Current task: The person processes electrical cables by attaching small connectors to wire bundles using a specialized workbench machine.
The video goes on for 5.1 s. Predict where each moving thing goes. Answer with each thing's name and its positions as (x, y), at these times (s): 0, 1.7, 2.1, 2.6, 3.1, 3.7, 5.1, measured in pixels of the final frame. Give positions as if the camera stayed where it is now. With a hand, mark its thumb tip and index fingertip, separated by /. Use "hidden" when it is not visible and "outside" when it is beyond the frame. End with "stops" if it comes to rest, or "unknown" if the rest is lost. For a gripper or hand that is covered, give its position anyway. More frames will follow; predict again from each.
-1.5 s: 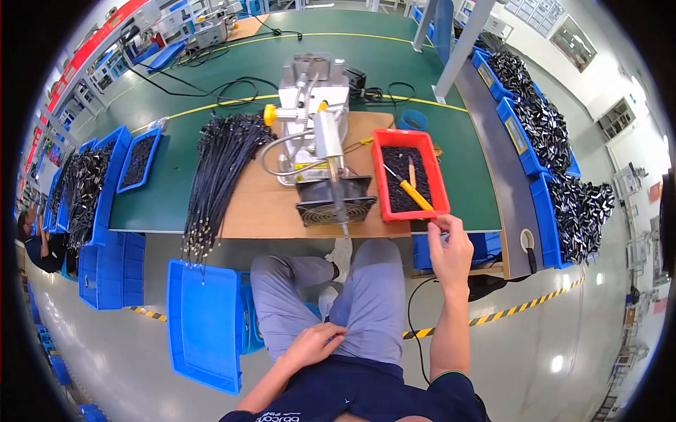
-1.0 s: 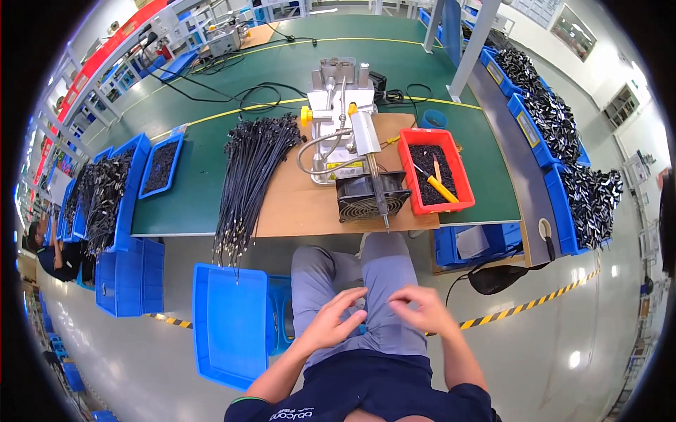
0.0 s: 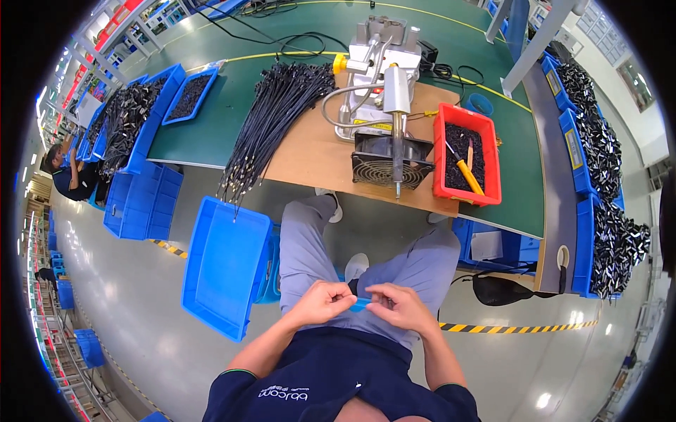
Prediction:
black cable with connector: hidden hidden hidden hidden (278, 73) (360, 240) (372, 257)
thin solder wire: (361, 301) hidden hidden hidden hidden (433, 240) hidden
left hand: (351, 301)/(343, 304) (285, 79)/(283, 79) (287, 75)/(285, 75) (290, 79)/(286, 79) (283, 58)/(281, 59) (356, 246)/(350, 242) (386, 264)/(385, 253)
right hand: (369, 302)/(369, 299) (422, 259)/(425, 261) (421, 257)/(424, 261) (423, 258)/(426, 262) (422, 257)/(426, 261) (420, 256)/(422, 245) (398, 266)/(400, 257)

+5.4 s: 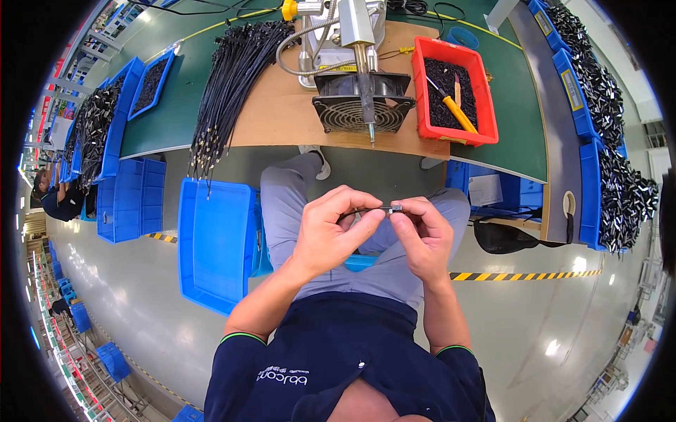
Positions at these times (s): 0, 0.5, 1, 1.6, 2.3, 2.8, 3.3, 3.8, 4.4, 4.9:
black cable with connector: (357, 212) (357, 213) (349, 207) (344, 194) (347, 177) (344, 156) (343, 153) (344, 154) (342, 159) (332, 178)
thin solder wire: hidden hidden (410, 210) (381, 197) (381, 179) (379, 160) (378, 157) (378, 159) (376, 163) (401, 171)
left hand: (374, 217)/(371, 205) (377, 216)/(372, 211) (365, 210)/(362, 208) (359, 196)/(355, 195) (363, 180)/(357, 173) (357, 160)/(354, 155) (356, 157)/(353, 152) (357, 157)/(353, 151) (357, 162)/(353, 158) (359, 179)/(356, 177)
right hand: (390, 219)/(392, 208) (389, 219)/(391, 206) (399, 217)/(409, 195) (382, 209)/(390, 209) (382, 191)/(388, 191) (381, 172)/(387, 172) (379, 169)/(385, 168) (378, 171)/(386, 169) (379, 177)/(386, 176) (391, 185)/(393, 179)

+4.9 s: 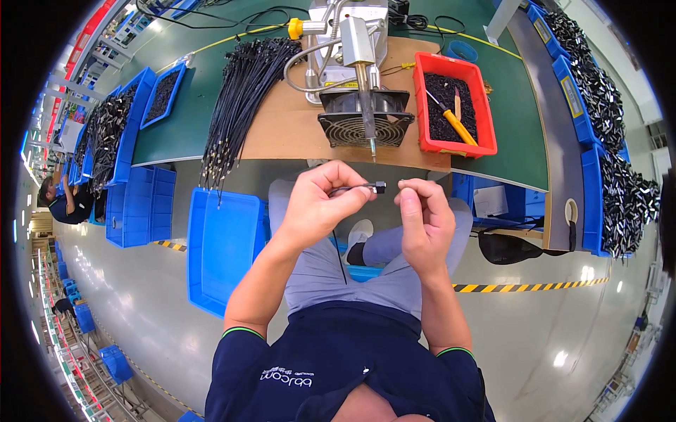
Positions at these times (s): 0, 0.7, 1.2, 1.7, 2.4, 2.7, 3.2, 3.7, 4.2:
black cable with connector: (338, 191) (245, 246) (230, 241) stops
black cable with connector: hidden hidden hidden hidden (227, 40) (196, 41) (314, 265) (352, 232) (353, 231)
thin solder wire: (402, 184) (352, 229) (355, 230) (385, 222) (396, 217) (390, 215) hidden hidden hidden
left hand: (362, 192)/(360, 190) (243, 234)/(241, 231) (184, 172)/(183, 167) (236, 66)/(236, 66) (219, 10)/(216, 18) outside (356, 237)/(370, 210) (369, 242)/(370, 227) (372, 236)/(367, 229)
right hand: (392, 198)/(395, 191) (351, 236)/(353, 227) (358, 231)/(357, 231) (387, 227)/(383, 227) (396, 225)/(392, 225) (392, 223)/(386, 223) (372, 252)/(368, 224) (386, 241)/(386, 228) (387, 236)/(389, 223)

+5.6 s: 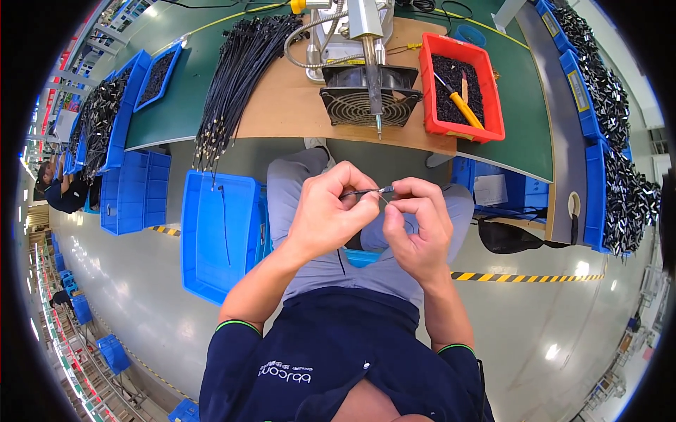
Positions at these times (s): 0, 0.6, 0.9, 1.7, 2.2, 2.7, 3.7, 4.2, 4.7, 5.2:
black cable with connector: (349, 195) (347, 184) (346, 173) (346, 150) (345, 149) (343, 150) (334, 174) (327, 211) (228, 237) (228, 237)
thin solder wire: (386, 200) (387, 185) (385, 174) (385, 151) (383, 148) (381, 153) (412, 164) (370, 194) (357, 204) (364, 198)
left hand: (370, 198)/(365, 195) (371, 184)/(364, 181) (367, 173)/(362, 171) (366, 148)/(357, 147) (366, 148)/(357, 147) (365, 148)/(357, 147) (366, 171)/(364, 170) (336, 208)/(334, 206) (197, 213)/(195, 205) (204, 79)/(205, 76)
right hand: (385, 210)/(393, 207) (386, 195)/(395, 193) (384, 183)/(394, 182) (383, 160)/(392, 159) (381, 158)/(390, 156) (382, 165)/(391, 163) (403, 178)/(404, 168) (364, 207)/(366, 201) (358, 207)/(358, 203) (367, 203)/(365, 205)

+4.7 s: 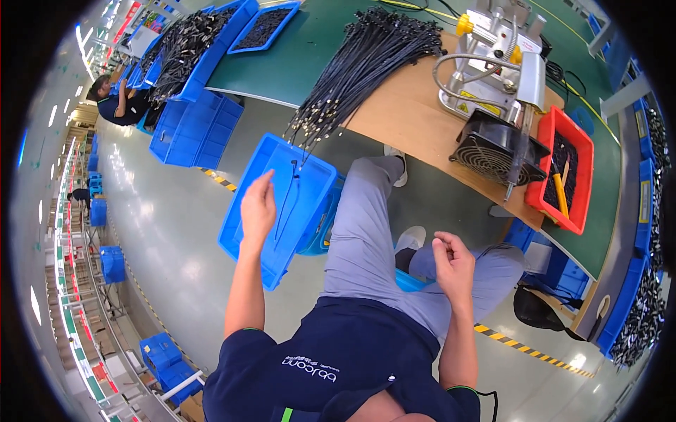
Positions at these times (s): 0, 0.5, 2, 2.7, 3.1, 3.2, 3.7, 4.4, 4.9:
black cable with connector: hidden hidden (425, 247) (444, 243) (445, 243) (445, 243) (444, 242) (455, 227) (461, 217)
thin solder wire: (433, 238) (442, 235) (484, 238) hidden hidden hidden hidden (481, 246) (488, 233)
left hand: (269, 183)/(269, 174) (330, 53)/(330, 50) (412, 256)/(409, 253) (459, 254)/(463, 242) (461, 255)/(460, 244) (462, 256)/(460, 244) (459, 252)/(455, 246) (465, 238)/(462, 229) (473, 229)/(469, 219)
right hand: (434, 242)/(434, 237) (443, 241)/(439, 241) (460, 258)/(468, 240) (468, 260)/(475, 249) (470, 260)/(476, 247) (470, 260)/(477, 248) (470, 259)/(479, 247) (476, 255)/(487, 257) (482, 242)/(494, 246)

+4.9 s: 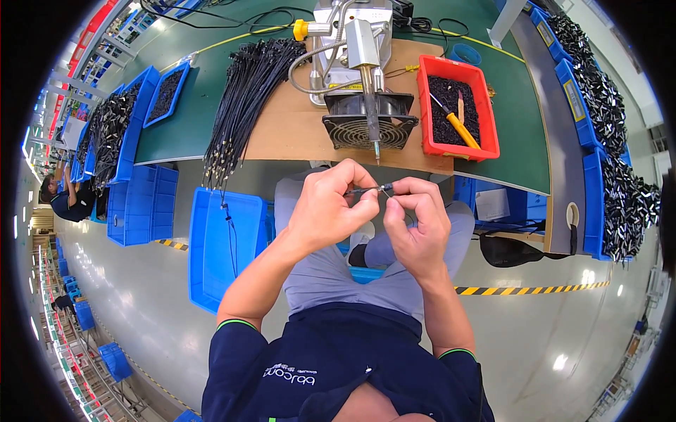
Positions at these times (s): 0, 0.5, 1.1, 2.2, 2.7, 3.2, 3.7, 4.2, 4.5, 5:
black cable with connector: (354, 191) (354, 174) (352, 167) (354, 168) (350, 180) (343, 204) (273, 230) (216, 260) (216, 260) hidden
thin solder wire: (387, 194) (385, 180) (384, 172) (381, 174) (379, 186) (364, 207) (355, 221) (353, 220) (366, 219) (377, 219)
left hand: (370, 197)/(363, 190) (369, 182)/(360, 172) (365, 172)/(358, 166) (364, 172)/(358, 165) (363, 182)/(357, 178) (362, 208)/(359, 205) (285, 224)/(283, 220) (205, 181)/(205, 180) (220, 89)/(220, 87) (236, 64)/(232, 68)
right hand: (386, 205)/(396, 203) (386, 191)/(395, 189) (385, 183)/(393, 182) (383, 185)/(391, 183) (381, 196)/(392, 195) (378, 210)/(377, 201) (357, 227)/(357, 224) (357, 225)/(354, 224) (367, 227)/(364, 226) (377, 225)/(375, 224)

